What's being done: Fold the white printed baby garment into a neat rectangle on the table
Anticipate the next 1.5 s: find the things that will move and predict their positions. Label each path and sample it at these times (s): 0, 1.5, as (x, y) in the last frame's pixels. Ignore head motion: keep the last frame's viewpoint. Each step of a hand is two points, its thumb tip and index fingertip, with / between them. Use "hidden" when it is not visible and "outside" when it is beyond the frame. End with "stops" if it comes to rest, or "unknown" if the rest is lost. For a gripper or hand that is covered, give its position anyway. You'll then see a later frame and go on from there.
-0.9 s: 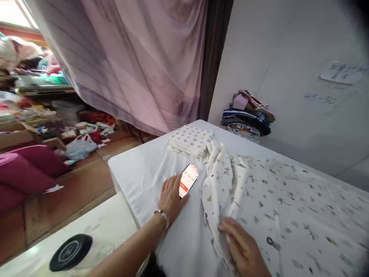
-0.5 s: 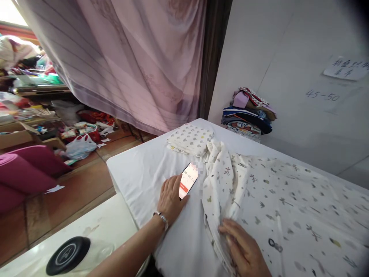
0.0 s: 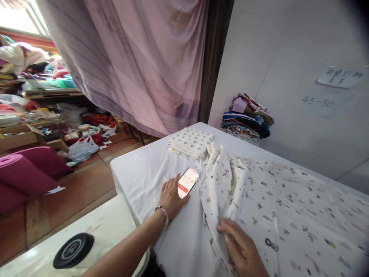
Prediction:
smartphone: (187, 183) (149, 160)
left hand: (186, 195)/(180, 175) (147, 168)/(142, 155)

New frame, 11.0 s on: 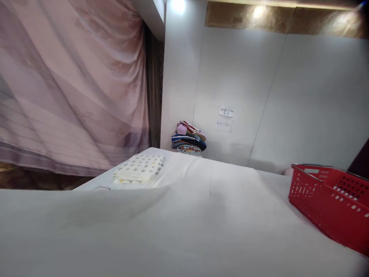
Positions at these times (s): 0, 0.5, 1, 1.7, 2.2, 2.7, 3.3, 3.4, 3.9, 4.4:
white printed baby garment: hidden hidden (219, 177) (216, 185) (219, 220) (213, 211) (217, 212) (217, 212) (222, 219) (222, 215)

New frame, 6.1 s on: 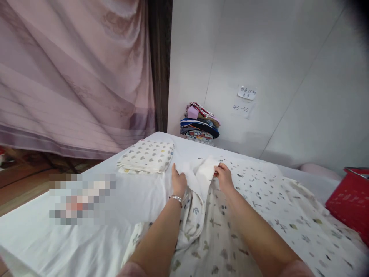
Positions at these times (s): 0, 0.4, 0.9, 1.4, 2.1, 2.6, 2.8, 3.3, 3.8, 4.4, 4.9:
white printed baby garment: (239, 215) (242, 220) (243, 220) (247, 219) (249, 223) (249, 223) (249, 223) (250, 222) (263, 237) (268, 241) (270, 243)
left hand: (183, 173)/(174, 163) (199, 181)/(193, 164) (199, 176)/(197, 165) (205, 178)/(203, 168) (210, 186)/(214, 182) (211, 190)/(215, 183) (211, 189)/(215, 183) (199, 169)/(199, 168) (192, 220)/(195, 210) (188, 239)/(195, 225) (184, 240)/(189, 224)
right hand: (215, 167)/(217, 169) (203, 184)/(200, 173) (203, 192)/(201, 180) (203, 190)/(198, 186) (206, 192)/(205, 196) (205, 192)/(204, 194) (206, 192)/(204, 194) (204, 186)/(201, 181) (226, 212)/(221, 216) (241, 189)/(231, 183) (249, 209)/(241, 206)

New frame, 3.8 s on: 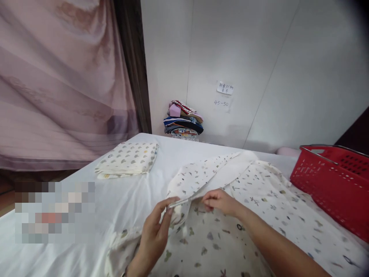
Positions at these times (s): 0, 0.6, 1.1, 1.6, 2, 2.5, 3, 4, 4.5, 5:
white printed baby garment: (234, 212) (239, 215) (240, 215) (241, 218) (241, 218) (241, 219) stops
left hand: (171, 210)/(175, 201) (168, 227)/(174, 213) (162, 227)/(167, 213) (162, 234)/(169, 219) (162, 236)/(170, 222) (163, 241)/(172, 228) (164, 245)/(172, 231) (163, 242)/(172, 228) (165, 243)/(173, 230) (165, 244)/(174, 231)
right hand: (205, 198)/(201, 203) (220, 177)/(212, 173) (227, 193)/(220, 191) (232, 201)/(225, 199) (228, 202)/(222, 199) (229, 203)/(222, 201) (212, 216)/(206, 213) (216, 210)/(210, 207) (216, 220)/(210, 215) (216, 217)/(215, 218)

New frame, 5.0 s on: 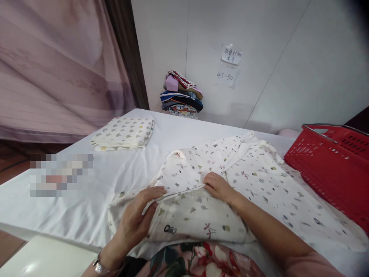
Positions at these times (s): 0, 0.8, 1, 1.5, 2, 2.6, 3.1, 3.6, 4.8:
left hand: (155, 204)/(163, 195) (155, 206)/(163, 197) (156, 205)/(165, 198) (156, 204)/(165, 197) (155, 203)/(164, 195) (155, 183)/(158, 175) (185, 185)/(184, 180) (168, 200)/(174, 194) (166, 202)/(172, 194)
right hand: (205, 186)/(204, 187) (196, 188)/(190, 185) (192, 192)/(188, 188) (197, 188)/(196, 190) (198, 192)/(196, 192) (199, 183)/(195, 184) (187, 181)/(182, 182) (217, 180)/(213, 179) (239, 182)/(232, 180)

